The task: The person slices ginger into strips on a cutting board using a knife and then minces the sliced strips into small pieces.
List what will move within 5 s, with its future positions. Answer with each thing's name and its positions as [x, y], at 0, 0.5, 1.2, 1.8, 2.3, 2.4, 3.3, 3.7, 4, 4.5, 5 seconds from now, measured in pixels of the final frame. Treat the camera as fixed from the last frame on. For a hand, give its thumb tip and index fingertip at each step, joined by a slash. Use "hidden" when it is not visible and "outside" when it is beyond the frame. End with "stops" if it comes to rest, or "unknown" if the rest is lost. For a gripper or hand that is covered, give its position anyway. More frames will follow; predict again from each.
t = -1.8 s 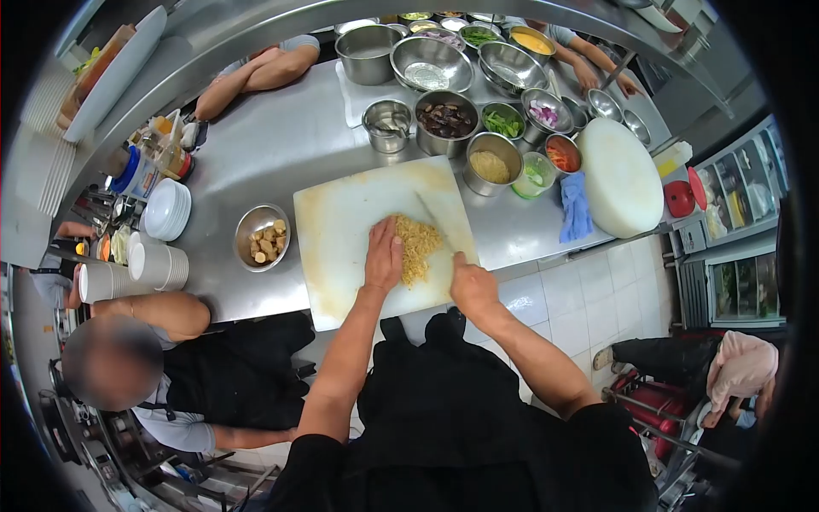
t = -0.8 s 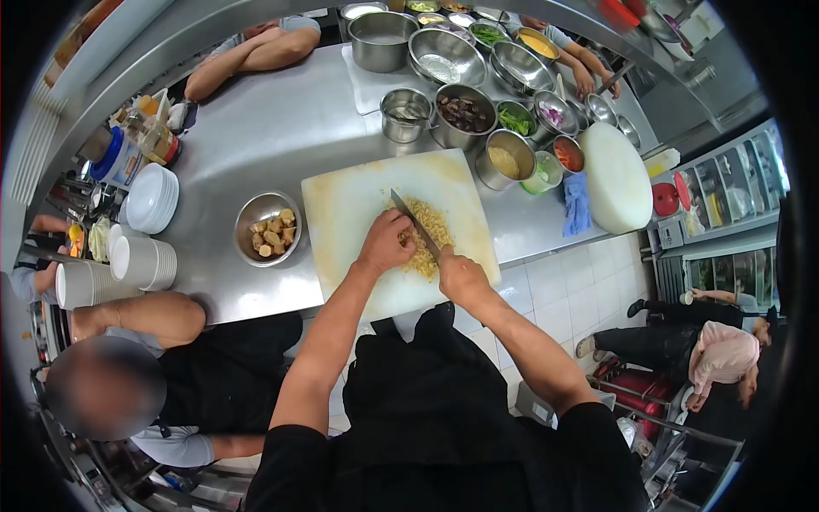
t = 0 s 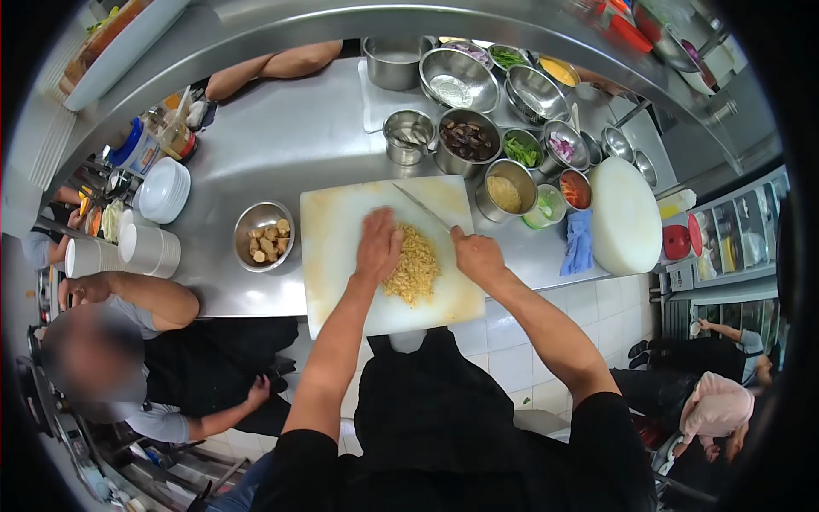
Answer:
steel chef's knife: [433, 215] [426, 255] [410, 261] [399, 265] [390, 272] [393, 276] [453, 251] [439, 258] [433, 258] [417, 258] [409, 268]
left hand: [402, 230]/[388, 207] [396, 260]/[399, 247] [387, 264]/[387, 255] [380, 271]/[379, 266] [373, 281]/[375, 273] [371, 278]/[371, 272] [410, 248]/[393, 225] [412, 258]/[414, 244] [409, 263]/[407, 247] [401, 268]/[401, 256] [393, 273]/[392, 263]
right hand: [463, 244]/[460, 235] [460, 273]/[456, 266] [442, 283]/[440, 275] [431, 289]/[432, 282] [422, 292]/[421, 285] [427, 298]/[426, 290] [484, 275]/[482, 264] [471, 287]/[468, 280] [463, 286]/[459, 278] [446, 281]/[444, 274] [440, 292]/[438, 284]

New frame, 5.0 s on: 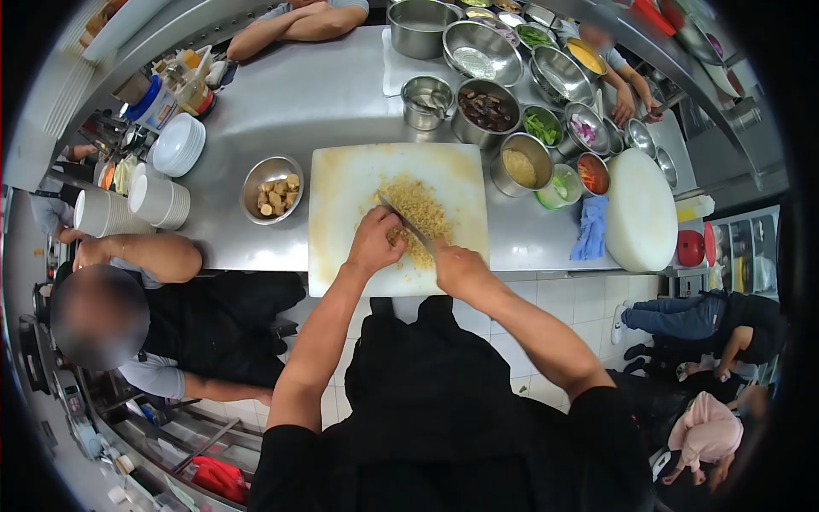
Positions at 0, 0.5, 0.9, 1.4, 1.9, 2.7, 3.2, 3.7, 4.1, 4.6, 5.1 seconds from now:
steel chef's knife: [415, 230] [411, 232] [437, 207] [456, 209] [437, 217] [424, 217] [413, 226] [429, 224] [451, 227] [443, 236] [445, 225]
pile of chopped ginger: [415, 220] [413, 220] [412, 222] [431, 234] [423, 239] [418, 238] [416, 231] [413, 238] [411, 225] [398, 219] [413, 231]
left hand: [398, 234]/[398, 224] [388, 233]/[388, 227] [367, 200]/[345, 179] [428, 214]/[435, 200] [414, 219]/[415, 209] [408, 225]/[407, 217] [396, 223]/[395, 216] [404, 233]/[401, 204] [429, 248]/[412, 216] [432, 234]/[420, 201] [411, 226]/[396, 193]
right hand: [443, 257]/[442, 250] [442, 259]/[441, 248] [472, 242]/[469, 229] [478, 241]/[477, 226] [464, 251]/[463, 242] [449, 246]/[448, 236] [439, 254]/[440, 247] [445, 241]/[448, 233] [467, 236]/[464, 239] [463, 250]/[463, 255] [467, 237]/[468, 246]

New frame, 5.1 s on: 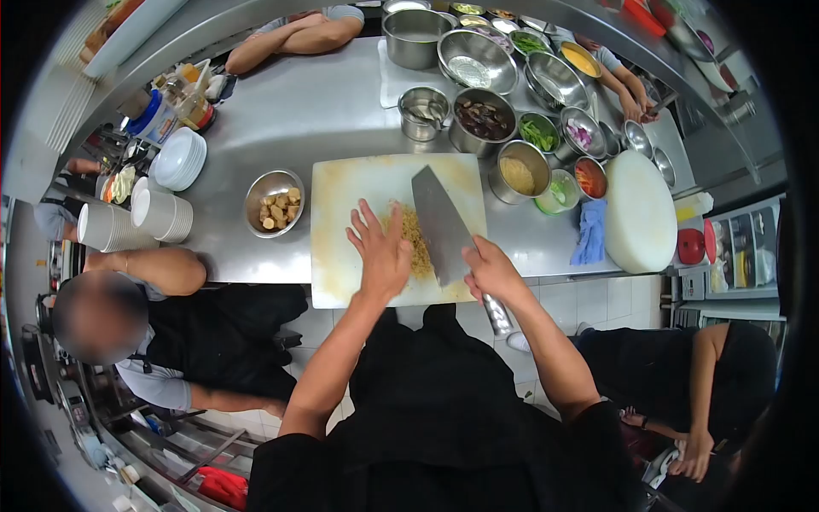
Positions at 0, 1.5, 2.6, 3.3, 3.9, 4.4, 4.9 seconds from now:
steel chef's knife: [444, 236] [451, 293] [446, 227] [448, 218] [439, 220] [425, 219] [437, 214]
pile of chopped ginger: [412, 241] [412, 241] [408, 225] [434, 225] [423, 236] [419, 230] [410, 230]
left hand: [411, 237]/[396, 204] [365, 232]/[361, 210] [369, 213]/[363, 194] [418, 210]/[421, 197] [420, 217]/[420, 208] [410, 222]/[411, 211] [373, 193]/[367, 176]
right hand: [465, 246]/[467, 255] [486, 287]/[486, 276] [480, 224]/[487, 216] [467, 257]/[467, 253] [462, 248]/[462, 238] [449, 253]/[449, 242] [457, 247]/[464, 243]

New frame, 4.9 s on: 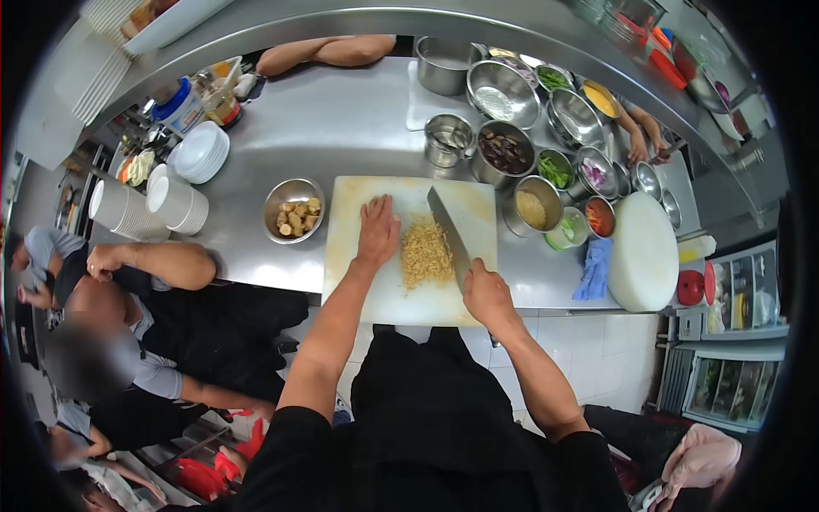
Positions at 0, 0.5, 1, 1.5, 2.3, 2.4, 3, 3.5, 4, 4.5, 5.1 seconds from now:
steel chef's knife: [453, 241] [448, 246] [432, 247] [427, 255] [445, 249] [440, 255] [422, 253] [472, 253] [438, 256] [433, 256] [450, 257]
pile of chopped ginger: [426, 253] [439, 257] [436, 254] [436, 254] [436, 254] [436, 254] [436, 254] [444, 256] [434, 255] [435, 255] [437, 269]
left hand: [392, 213]/[388, 196] [429, 245]/[435, 233] [415, 232]/[409, 212] [403, 237]/[388, 216] [415, 231]/[412, 215] [413, 239]/[410, 220] unknown
right hand: [470, 274]/[476, 271] [465, 284]/[466, 277] [453, 285]/[453, 278] [440, 290]/[443, 273] [454, 287]/[455, 287] [452, 290]/[453, 292] [437, 290]/[441, 287] [477, 287]/[480, 280] [448, 292]/[451, 293] [448, 286]/[452, 293] [463, 291]/[464, 295]

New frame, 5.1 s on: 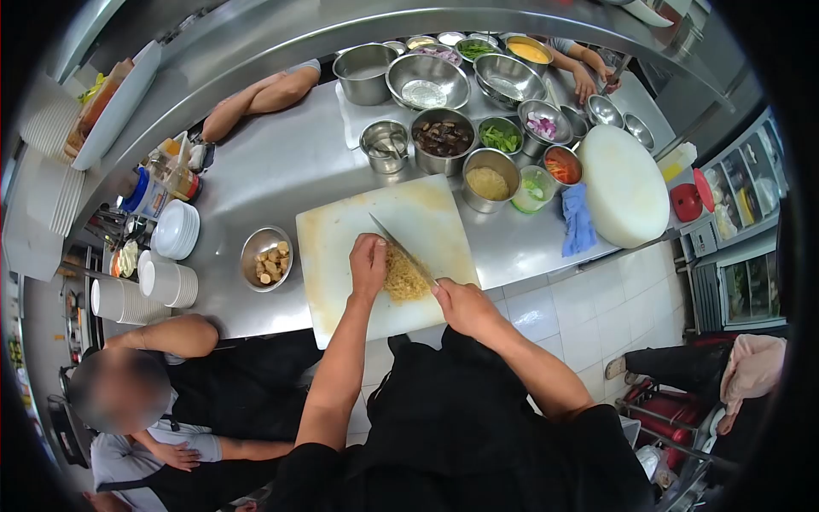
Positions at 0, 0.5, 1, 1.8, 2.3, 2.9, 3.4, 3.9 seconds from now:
steel chef's knife: [411, 257] [397, 253] [397, 251] [390, 262] [399, 248] [408, 249] [377, 258] [369, 262]
pile of chopped ginger: [404, 273] [394, 266] [394, 266] [394, 266] [389, 270] [392, 256] [379, 257] [379, 257]
left hand: [379, 240]/[384, 239] [363, 252]/[351, 235] [361, 249]/[353, 234] [361, 259]/[351, 241] [407, 288]/[371, 256] [372, 247]/[369, 237] [350, 257]/[338, 240] [347, 259]/[333, 242]
right hand: [433, 286]/[438, 289] [417, 282]/[425, 287] [420, 276]/[428, 282] [412, 293]/[419, 297] [428, 277]/[433, 283] [427, 281]/[432, 288] [397, 286]/[405, 290] [394, 291]/[403, 296]

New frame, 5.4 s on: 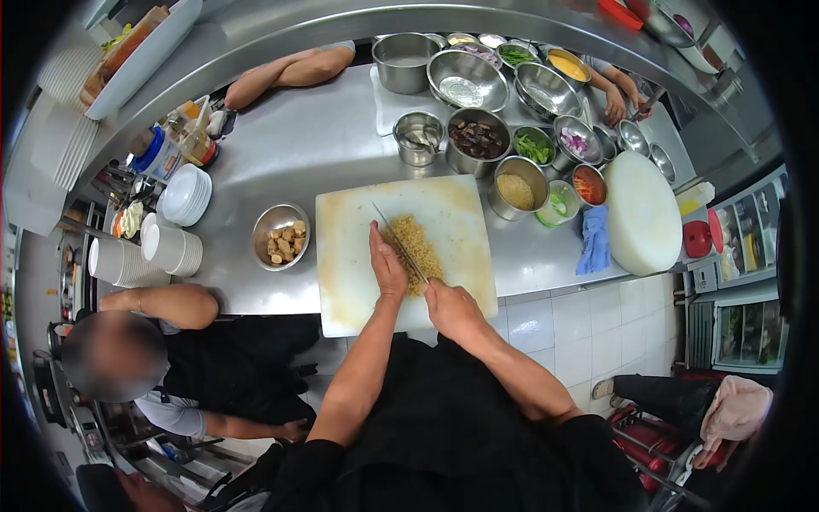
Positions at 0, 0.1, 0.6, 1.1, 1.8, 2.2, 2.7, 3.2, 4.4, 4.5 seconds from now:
steel chef's knife: [407, 255] [409, 254] [423, 245] [411, 249] [435, 248] [412, 253] [445, 233] [424, 247] [430, 240] [430, 237]
pile of chopped ginger: [413, 253] [413, 253] [420, 250] [413, 251] [429, 259] [415, 255] [417, 252] stops
left hand: [384, 240]/[372, 220] [385, 239]/[374, 219] [402, 231]/[389, 215] [385, 245]/[373, 226] [404, 236]/[410, 224] [379, 252]/[370, 233] [453, 298]/[433, 255] [382, 255]/[373, 241] [400, 247]/[388, 234] [392, 262]/[373, 252]
right hand: [427, 284]/[434, 291] [430, 282]/[436, 289] [442, 280]/[446, 286] [432, 283]/[438, 291] [455, 274]/[457, 282] [434, 282]/[439, 288] [471, 258]/[473, 269] [450, 280]/[452, 285] [464, 254]/[466, 258] [468, 256]/[470, 261]

